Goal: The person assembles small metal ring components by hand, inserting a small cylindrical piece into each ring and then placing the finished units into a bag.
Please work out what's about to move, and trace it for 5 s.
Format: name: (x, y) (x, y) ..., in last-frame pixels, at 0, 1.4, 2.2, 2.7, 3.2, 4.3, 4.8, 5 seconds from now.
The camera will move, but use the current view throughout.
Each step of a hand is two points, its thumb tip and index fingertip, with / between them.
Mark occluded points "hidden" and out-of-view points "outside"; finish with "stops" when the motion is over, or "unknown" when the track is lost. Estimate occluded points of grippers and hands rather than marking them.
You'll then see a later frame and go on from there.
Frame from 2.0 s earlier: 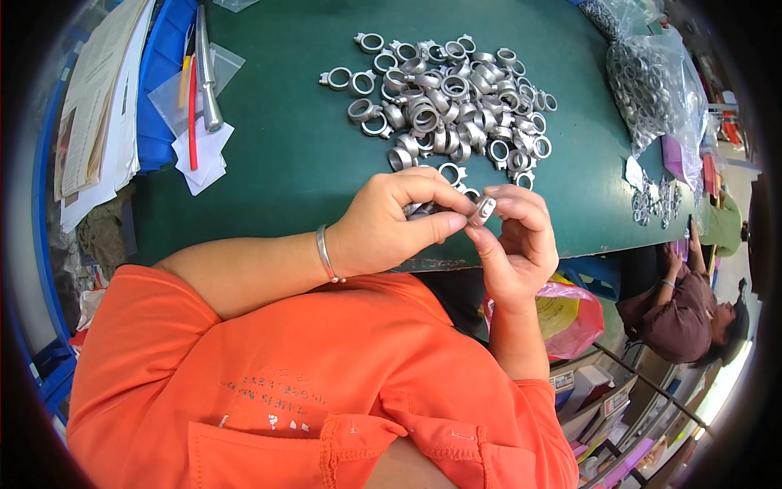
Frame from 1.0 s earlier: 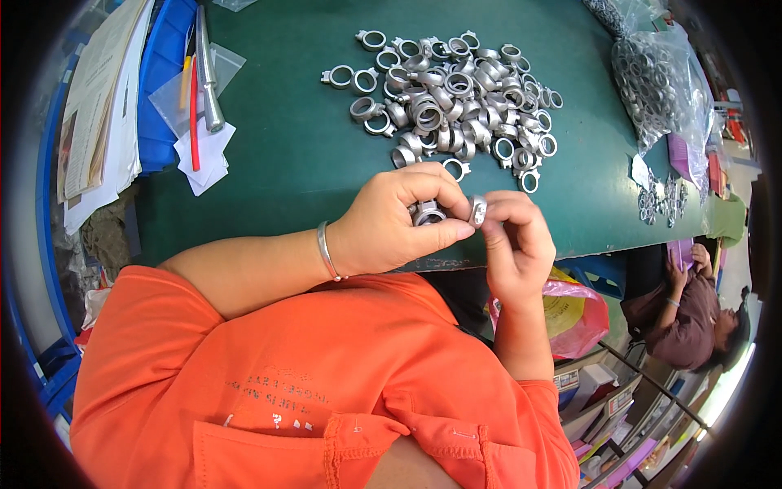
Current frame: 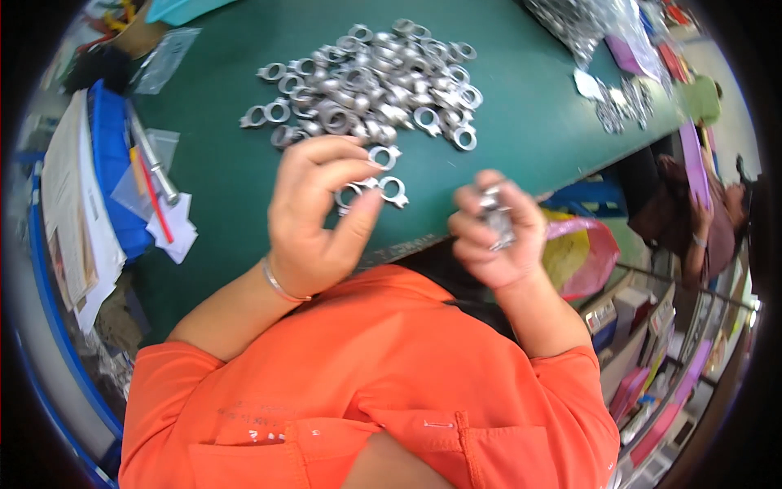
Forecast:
silver metal ring: (392, 189) (413, 187) (404, 192) (401, 190) (361, 207) hidden hidden hidden
silver metal ring: (464, 138) (464, 138) (464, 138) (464, 138) (464, 138) (464, 138) (445, 127) (443, 150)
left hand: (373, 190)/(371, 169) (404, 198)/(409, 186) (397, 203)/(399, 191) (397, 199)/(400, 194) (367, 159)/(400, 164) (387, 182)/(393, 177) (402, 200)/(401, 203) (402, 196)/(408, 200)
right hand: (513, 184)/(491, 179) (424, 198)/(429, 191) (413, 166)/(401, 175) (411, 165)/(400, 179) (387, 228)/(377, 206) (407, 194)/(414, 155) (449, 132)/(461, 121) (449, 148)/(452, 137)

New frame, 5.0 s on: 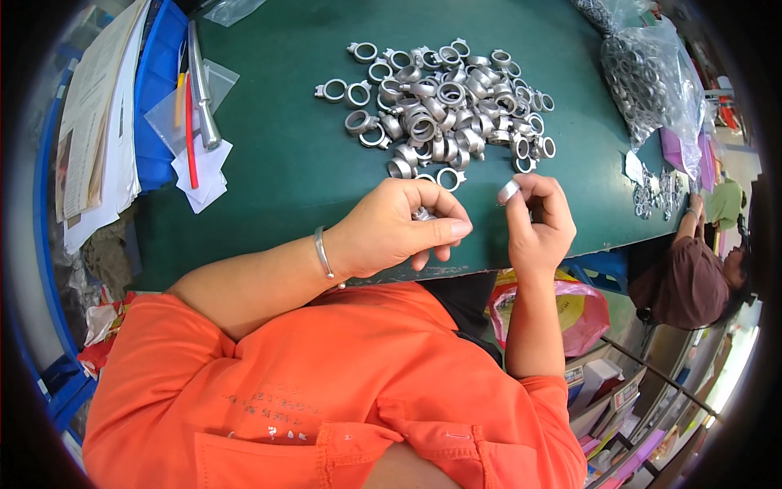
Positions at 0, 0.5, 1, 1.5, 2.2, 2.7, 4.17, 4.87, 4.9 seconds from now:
silver metal ring: (508, 192) (464, 190) (478, 206) (437, 229) hidden hidden hidden hidden hidden
silver metal ring: (448, 180) (448, 180) (448, 180) (448, 180) (471, 205) (477, 205) hidden hidden hidden
bunch of silver metal rings: (422, 214) (417, 203) (419, 222) (428, 232) (417, 206) (419, 213) (422, 215) (536, 289) (538, 290)
left hand: (464, 224)/(464, 228) (456, 208)/(462, 204) (456, 228)/(464, 218) (448, 181)/(469, 209) (461, 220)/(457, 204) (456, 222)/(461, 208) (461, 228)/(468, 218) (420, 139)/(463, 176) (418, 132)/(469, 172)
right hand: (509, 190)/(517, 182) (463, 220)/(470, 211) (480, 218)/(474, 193) (453, 243)/(471, 225) (477, 199)/(482, 185) (483, 204)/(488, 187) (514, 189)/(473, 186) (393, 265)/(389, 213) (382, 269)/(379, 210)

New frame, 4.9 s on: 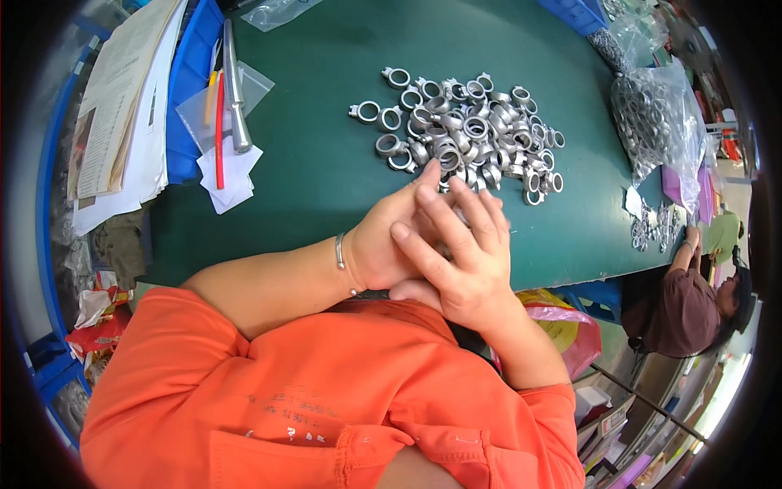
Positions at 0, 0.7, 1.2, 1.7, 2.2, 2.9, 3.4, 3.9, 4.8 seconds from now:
bunch of silver metal rings: (536, 314) (566, 340) hidden hidden hidden hidden hidden hidden hidden
silver metal ring: hidden (471, 239) (473, 239) (479, 243) (481, 246) (476, 235) (634, 193) hidden hidden
silver metal ring: hidden hidden (450, 220) (468, 218) (468, 218) (468, 218) (468, 218) (468, 218) (478, 241)
left hand: (443, 161)/(487, 201) (457, 209)/(463, 213) (430, 224)/(429, 204) (461, 251)/(459, 248) (459, 256)/(466, 252) (463, 243)/(466, 241) (447, 242)/(451, 235) (442, 200)/(445, 189) (462, 251)/(466, 240)
right hand: (400, 285)/(404, 230) (589, 336)/(584, 332) (472, 261)/(481, 245) (473, 259)/(499, 232) (483, 250)/(483, 225) (497, 238)/(469, 224) (606, 193)/(637, 186) (534, 210)/(533, 195) (470, 255)/(481, 250)

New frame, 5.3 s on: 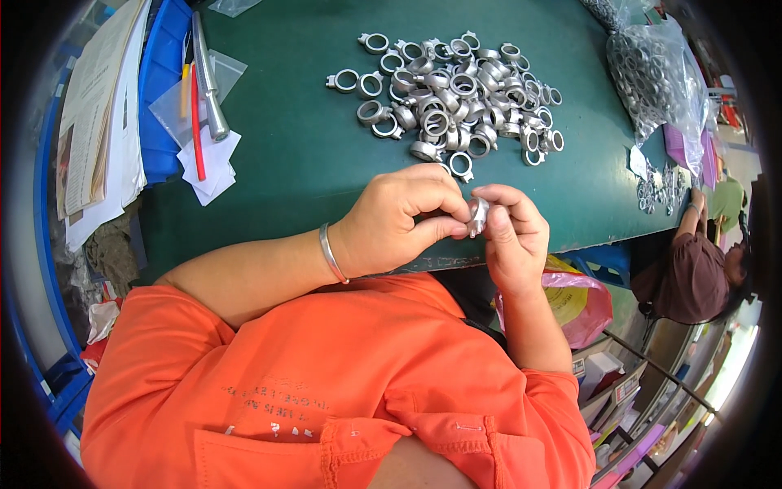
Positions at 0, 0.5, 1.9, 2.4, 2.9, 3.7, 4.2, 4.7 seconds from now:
silver metal ring: (461, 164) (461, 164) (468, 200) (471, 199) (473, 206) (481, 202) (477, 198) (468, 191)
left hand: (456, 218)/(463, 215) (449, 170)/(454, 191) (454, 189)/(465, 184) (460, 206)/(457, 188) (456, 218)/(455, 200) (454, 192)/(449, 187) (457, 206)/(460, 202) (449, 209)/(449, 200)
right hand: (496, 208)/(480, 190) (474, 184)/(472, 168) (472, 211)/(474, 204) (475, 211)/(478, 189) (471, 212)/(479, 189) (478, 196)/(467, 173) (478, 197)/(489, 176) (462, 204)/(468, 176)

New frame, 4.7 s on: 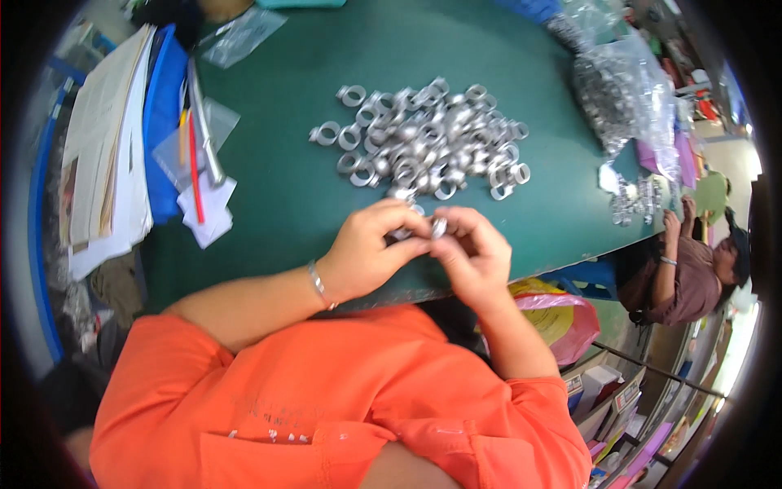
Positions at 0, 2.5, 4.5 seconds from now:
left hand: (423, 245)/(422, 236) (296, 157)/(286, 162) unknown
right hand: (435, 239)/(438, 213) (642, 484)/(646, 477) (413, 148)/(414, 128)

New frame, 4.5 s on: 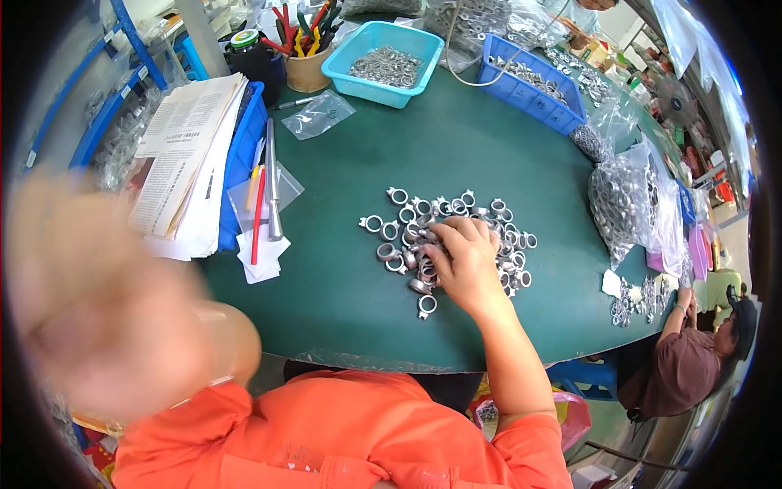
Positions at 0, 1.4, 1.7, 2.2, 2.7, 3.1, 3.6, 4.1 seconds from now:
bunch of silver metal rings: hidden (413, 297) (412, 300) (410, 334) (405, 310) (402, 297) (399, 285) hidden
silver metal ring: hidden hidden hidden hidden hidden hidden (457, 276) (438, 289)
left hand: (137, 221)/(149, 182) (438, 301)/(437, 300) (439, 301)/(439, 303) (435, 354)/(446, 347) outside outside (421, 281)/(423, 276) (426, 288)/(433, 293)
right hand: (443, 250)/(447, 234) (458, 311)/(475, 283) (455, 314)/(474, 291) (439, 282)/(446, 265) (453, 310)/(456, 297) (457, 306)/(459, 293) (449, 270)/(452, 263) (435, 305)/(449, 299)

